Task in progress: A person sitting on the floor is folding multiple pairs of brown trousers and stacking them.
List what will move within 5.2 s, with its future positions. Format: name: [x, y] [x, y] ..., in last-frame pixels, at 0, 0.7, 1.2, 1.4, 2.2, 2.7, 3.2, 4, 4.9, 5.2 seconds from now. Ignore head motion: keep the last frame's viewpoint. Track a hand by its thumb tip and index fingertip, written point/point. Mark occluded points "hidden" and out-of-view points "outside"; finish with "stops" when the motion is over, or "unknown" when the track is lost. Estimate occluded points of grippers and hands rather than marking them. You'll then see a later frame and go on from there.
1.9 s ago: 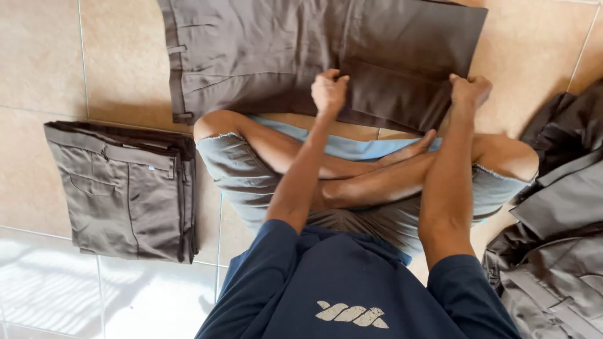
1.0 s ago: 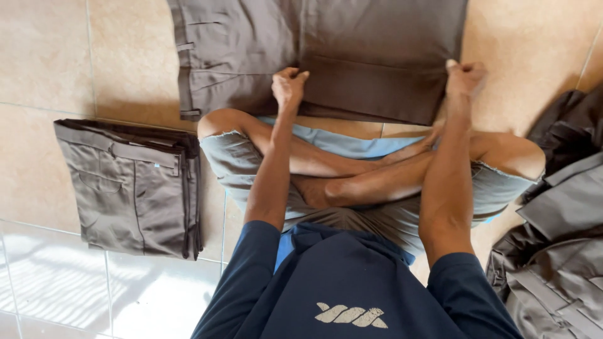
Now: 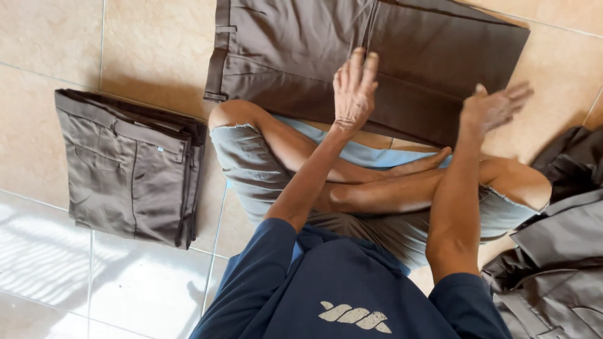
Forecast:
brown trousers: [358, 64] [362, 43] [364, 27] [362, 31] [365, 47] [367, 44] [374, 54] [378, 53] [341, 28] [335, 32]
left hand: [377, 80]/[374, 53] [352, 19]/[358, 4] outside outside [328, 67]/[310, 37] [313, 43]/[272, 26] [316, 37]/[269, 20] [375, 87]/[376, 71] [367, 83]/[384, 97] [373, 88]/[380, 94]
right hand: [481, 89]/[528, 83] [385, 80]/[420, 53] [386, 72]/[419, 47] [384, 72]/[418, 46] [391, 79]/[424, 57] [393, 78]/[428, 55] [400, 79]/[436, 54] [507, 82]/[516, 85] outside [396, 55]/[420, 59]

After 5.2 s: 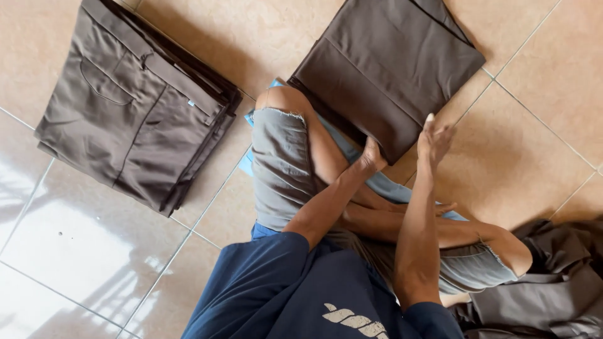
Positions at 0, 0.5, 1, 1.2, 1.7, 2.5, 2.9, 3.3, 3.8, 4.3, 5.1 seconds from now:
brown trousers: [388, 71] [425, 93] [425, 93] [420, 95] [451, 92] [437, 83] [431, 97] [450, 100] [443, 104] [445, 110] [451, 104]
left hand: [405, 135]/[406, 141] [398, 154]/[399, 155] [393, 126]/[387, 100] [364, 101]/[354, 83] [398, 87]/[407, 58] [407, 151]/[420, 137] [377, 118]/[358, 110] [381, 86]/[362, 73] [380, 123]/[360, 114] [377, 140]/[365, 140] [383, 47]/[372, 60]
right hand: [432, 113]/[446, 124] [472, 135]/[509, 141] [456, 109]/[484, 102] [445, 115]/[474, 109] [464, 93]/[476, 94] [436, 135]/[435, 138] [419, 137]/[425, 146] [462, 149]/[459, 160] [486, 150]/[488, 160] [458, 140]/[490, 144] [458, 142]/[483, 140]

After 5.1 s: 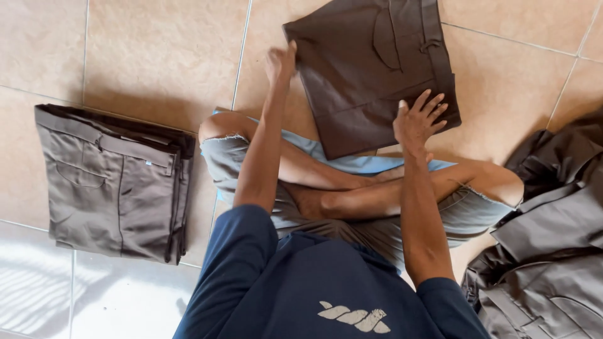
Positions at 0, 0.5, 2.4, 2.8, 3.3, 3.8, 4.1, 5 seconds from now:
brown trousers: [375, 75] [368, 84] outside [36, 314] [73, 235] [105, 239] stops
brown trousers: hidden hidden hidden hidden hidden [503, 331] [503, 331] outside
left hand: [293, 48]/[290, 64] [308, 114]/[302, 110] outside outside [94, 279]/[85, 289] [139, 171]/[86, 169] [353, 147]/[313, 100] outside/[492, 325]
right hand: [406, 103]/[429, 92] [444, 103]/[454, 104] [1, 149]/[28, 117] [97, 234]/[101, 220] [139, 192]/[132, 180] [240, 139]/[243, 116] [443, 166]/[472, 158] outside

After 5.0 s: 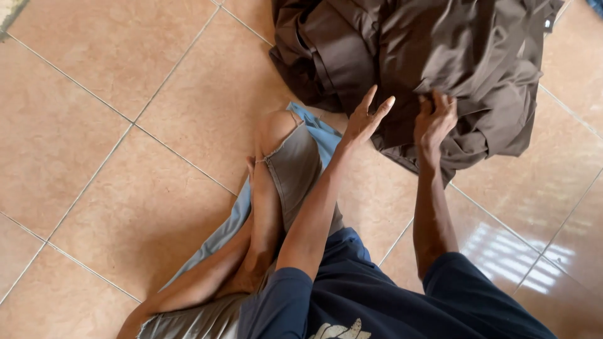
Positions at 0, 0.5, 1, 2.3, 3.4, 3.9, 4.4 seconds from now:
brown trousers: [452, 66] [319, 55] [186, 134] [175, 242] [175, 229] [181, 225] [180, 216]
left hand: [394, 102]/[376, 86] [213, 72]/[220, 78] [175, 245]/[186, 238] [207, 285]/[183, 299] [135, 296]/[124, 295] [195, 236]/[175, 240] [159, 248]/[140, 249]
right hand: [418, 100]/[426, 94] [301, 121]/[303, 99] [217, 121]/[198, 83] [253, 281]/[258, 269] [209, 217]/[208, 212] [186, 173]/[187, 165] [163, 136]/[164, 137]

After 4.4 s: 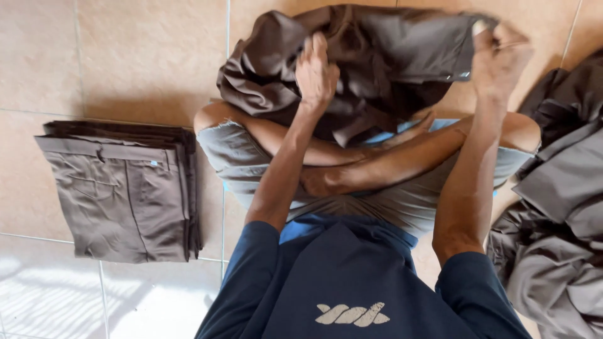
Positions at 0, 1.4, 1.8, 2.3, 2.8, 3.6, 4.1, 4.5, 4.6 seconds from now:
brown trousers: [344, 66] [295, 90] [322, 78] [303, 65] [308, 64] [312, 70] [316, 71] [313, 76] [319, 75]
left hand: [323, 64]/[323, 46] [328, 91]/[326, 73] [232, 44]/[235, 34] [203, 16]/[207, 49] [194, 15]/[202, 44] [202, 21]/[208, 50] [203, 22]/[211, 51] [245, 14]/[242, 31] [352, 53]/[351, 28]
right hand: [480, 29]/[481, 32] [383, 130]/[399, 89] [406, 59]/[401, 40] [357, 130]/[356, 89] [342, 138]/[337, 100] [340, 120]/[339, 112] [352, 116]/[350, 110] [388, 122]/[390, 120] [401, 130]/[401, 116]

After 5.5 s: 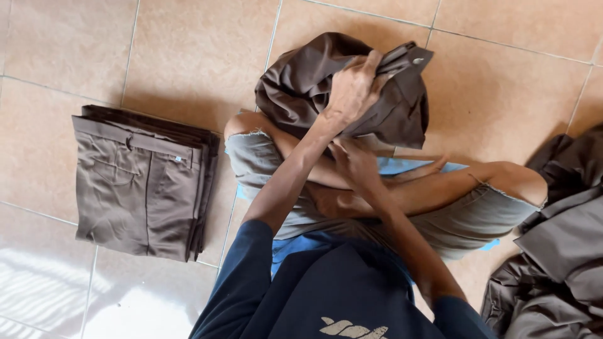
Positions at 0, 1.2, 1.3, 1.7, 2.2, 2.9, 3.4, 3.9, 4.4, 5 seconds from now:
brown trousers: [344, 92] [391, 72] [393, 74] [385, 67] [391, 76] [388, 80] [388, 73] [387, 73] [394, 84] [380, 83]
left hand: [382, 77]/[381, 57] [219, 52]/[215, 53] [229, 70]/[227, 71] [218, 79]/[219, 81] [217, 76]/[218, 79] [214, 76]/[217, 79] [211, 76]/[214, 79] [214, 78]/[217, 79] [337, 89]/[315, 56] [344, 54]/[350, 33]
right hand: [340, 147]/[344, 141] [466, 95]/[493, 82] [426, 91]/[456, 62] [454, 83]/[452, 67] [373, 127]/[377, 117] [391, 114]/[390, 116] [406, 108]/[406, 106] [458, 102]/[454, 97] [436, 94]/[437, 95] [412, 99]/[422, 98]

